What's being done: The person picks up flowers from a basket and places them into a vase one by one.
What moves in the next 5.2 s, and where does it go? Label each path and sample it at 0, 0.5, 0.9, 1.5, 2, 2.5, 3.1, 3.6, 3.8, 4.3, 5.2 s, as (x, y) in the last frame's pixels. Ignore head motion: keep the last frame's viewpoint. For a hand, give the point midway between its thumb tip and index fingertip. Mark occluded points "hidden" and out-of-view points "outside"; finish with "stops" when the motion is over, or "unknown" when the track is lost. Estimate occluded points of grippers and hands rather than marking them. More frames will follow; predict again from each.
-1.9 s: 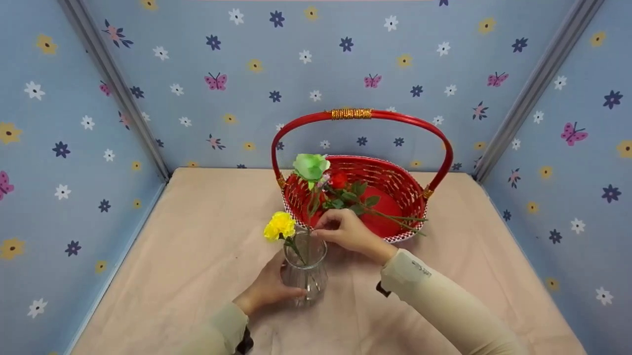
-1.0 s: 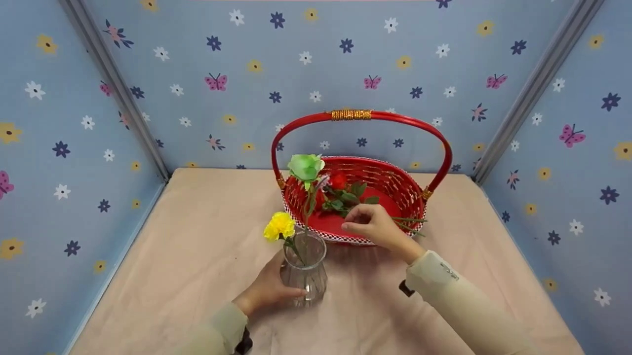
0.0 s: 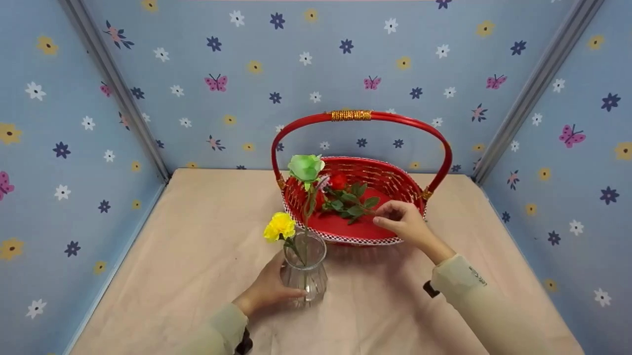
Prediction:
red rose: (338, 182) (338, 182) (338, 182) (338, 182) (337, 180) (337, 175) (333, 170) (329, 165) (326, 163) (319, 154) (319, 133)
right hand: (368, 213) (375, 205) (375, 208) (374, 211) (376, 212) (378, 209) (380, 207) (381, 206) (380, 206) (377, 203) (377, 195)

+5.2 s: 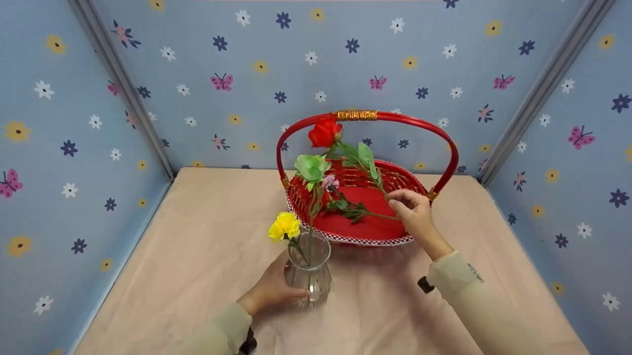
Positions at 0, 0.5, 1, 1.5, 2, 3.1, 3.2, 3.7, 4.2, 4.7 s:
red rose: (325, 133) (323, 118) (363, 89) (414, 92) (412, 103) (358, 125) (357, 125) (351, 133) (328, 140) (288, 153)
right hand: (382, 195) (374, 193) (365, 193) (355, 192) (339, 194) (322, 215) (322, 213) (318, 217) (308, 221) (301, 228)

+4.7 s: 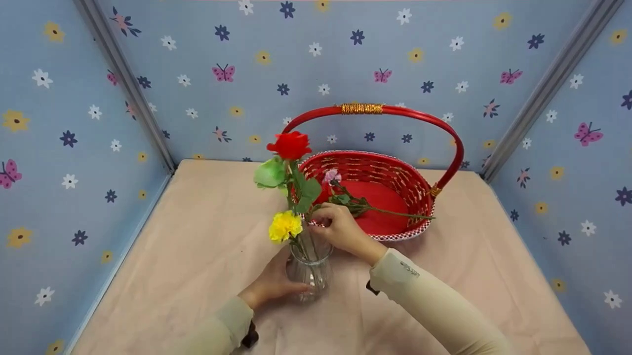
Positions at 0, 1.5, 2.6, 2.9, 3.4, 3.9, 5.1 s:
red rose: (290, 146) (305, 158) stops
right hand: (304, 222) (341, 213) (383, 210) (388, 206) (385, 205) (379, 205) (378, 208)

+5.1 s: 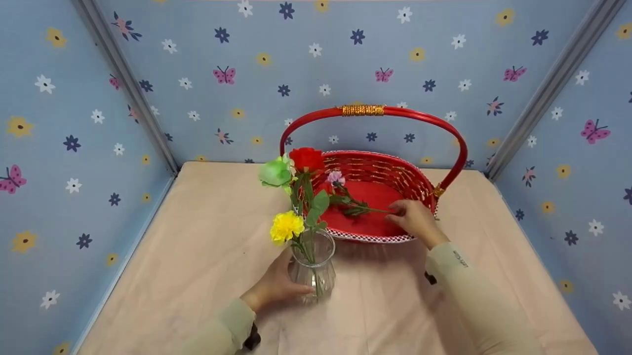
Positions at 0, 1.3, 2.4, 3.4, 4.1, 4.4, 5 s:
red rose: (323, 191) (319, 179) (322, 158) (320, 148) (327, 119) (346, 105) (371, 80)
right hand: (380, 208) (385, 203) (387, 201) (381, 201) (370, 202) (361, 205) (347, 196)

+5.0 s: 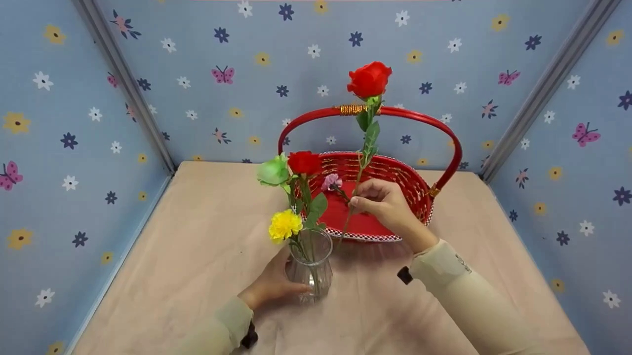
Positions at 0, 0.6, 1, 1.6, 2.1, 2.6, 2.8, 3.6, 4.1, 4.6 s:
red rose: (369, 81) (366, 91) (347, 105) (348, 120) (341, 136) (330, 154) (328, 169) (347, 172) stops
right hand: (345, 195) (330, 203) (323, 215) (319, 218) (315, 224) (310, 233) (311, 233) (333, 225) (351, 222) (370, 221)

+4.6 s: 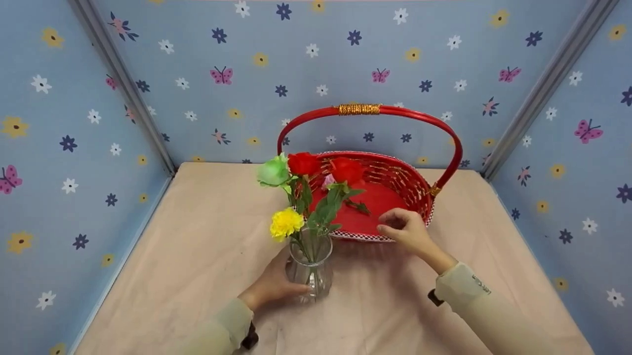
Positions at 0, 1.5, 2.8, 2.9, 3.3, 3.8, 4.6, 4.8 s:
small pink carnation: (330, 181) (330, 181) (330, 181) (330, 181) (319, 193) stops
right hand: (370, 221) (371, 201) (367, 213) (367, 213) (369, 209) (371, 208) (373, 203) (374, 203)

